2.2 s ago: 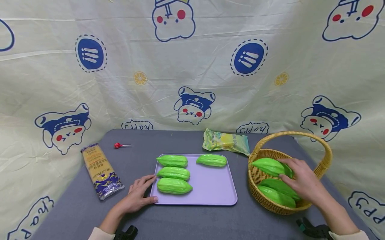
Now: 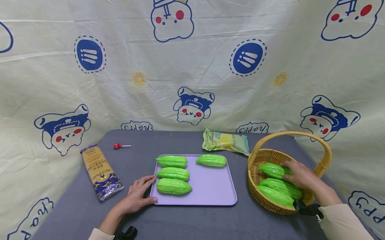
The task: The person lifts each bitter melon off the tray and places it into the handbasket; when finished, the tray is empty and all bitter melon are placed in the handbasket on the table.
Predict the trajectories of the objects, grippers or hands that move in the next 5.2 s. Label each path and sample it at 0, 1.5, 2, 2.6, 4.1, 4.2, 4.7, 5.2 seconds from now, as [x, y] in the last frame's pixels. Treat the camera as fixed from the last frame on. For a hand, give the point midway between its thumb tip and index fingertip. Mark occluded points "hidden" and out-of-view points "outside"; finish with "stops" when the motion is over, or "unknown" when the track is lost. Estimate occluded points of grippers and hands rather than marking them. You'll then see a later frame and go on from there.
right hand: [285, 170] [286, 173] [286, 173] [285, 169] [261, 173] [258, 173] [241, 174] [230, 172]

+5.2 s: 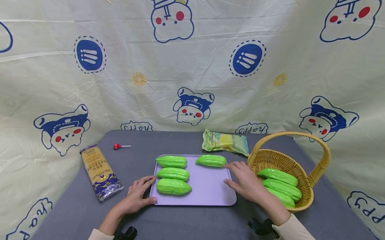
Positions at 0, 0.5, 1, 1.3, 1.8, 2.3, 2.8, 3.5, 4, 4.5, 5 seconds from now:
right hand: [230, 172] [224, 165] [222, 161] stops

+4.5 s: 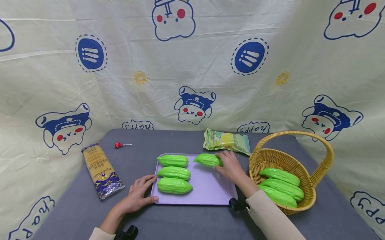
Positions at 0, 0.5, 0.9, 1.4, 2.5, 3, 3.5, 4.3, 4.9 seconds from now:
green bitter melon: [209, 160] [210, 160] [214, 162] [227, 165] [262, 170] [273, 168] [276, 163] [277, 158] [275, 159]
right hand: [221, 160] [222, 160] [226, 161] [238, 165] [274, 171] [286, 168] [290, 163] [289, 158] [288, 159]

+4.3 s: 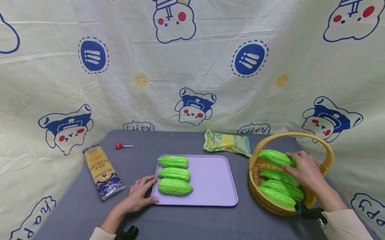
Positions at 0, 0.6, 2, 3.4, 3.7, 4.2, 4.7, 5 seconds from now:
right hand: [289, 159] [288, 161] [286, 163] [285, 160] [281, 159] [278, 162] [271, 169] [262, 172]

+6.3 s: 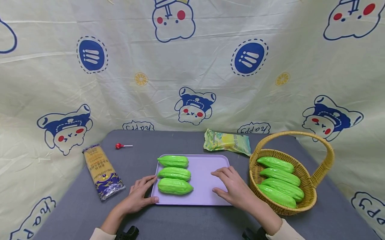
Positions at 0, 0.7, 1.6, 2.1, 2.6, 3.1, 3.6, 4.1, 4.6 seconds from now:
green bitter melon: [175, 187] [175, 187] [175, 187] [175, 187] [175, 186] [175, 187] [182, 184] [197, 179] [215, 175]
right hand: [218, 181] [199, 181] [187, 184] [185, 184] [184, 185] [185, 185] [192, 183] [206, 179] [224, 175]

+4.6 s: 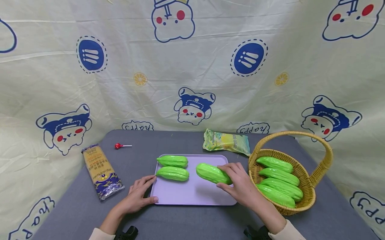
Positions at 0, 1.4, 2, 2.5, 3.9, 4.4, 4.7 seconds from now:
green bitter melon: [215, 175] [263, 173] [273, 172] [273, 169] [267, 167] [265, 169] [264, 169]
right hand: [223, 175] [271, 175] [280, 174] [280, 170] [269, 167] stops

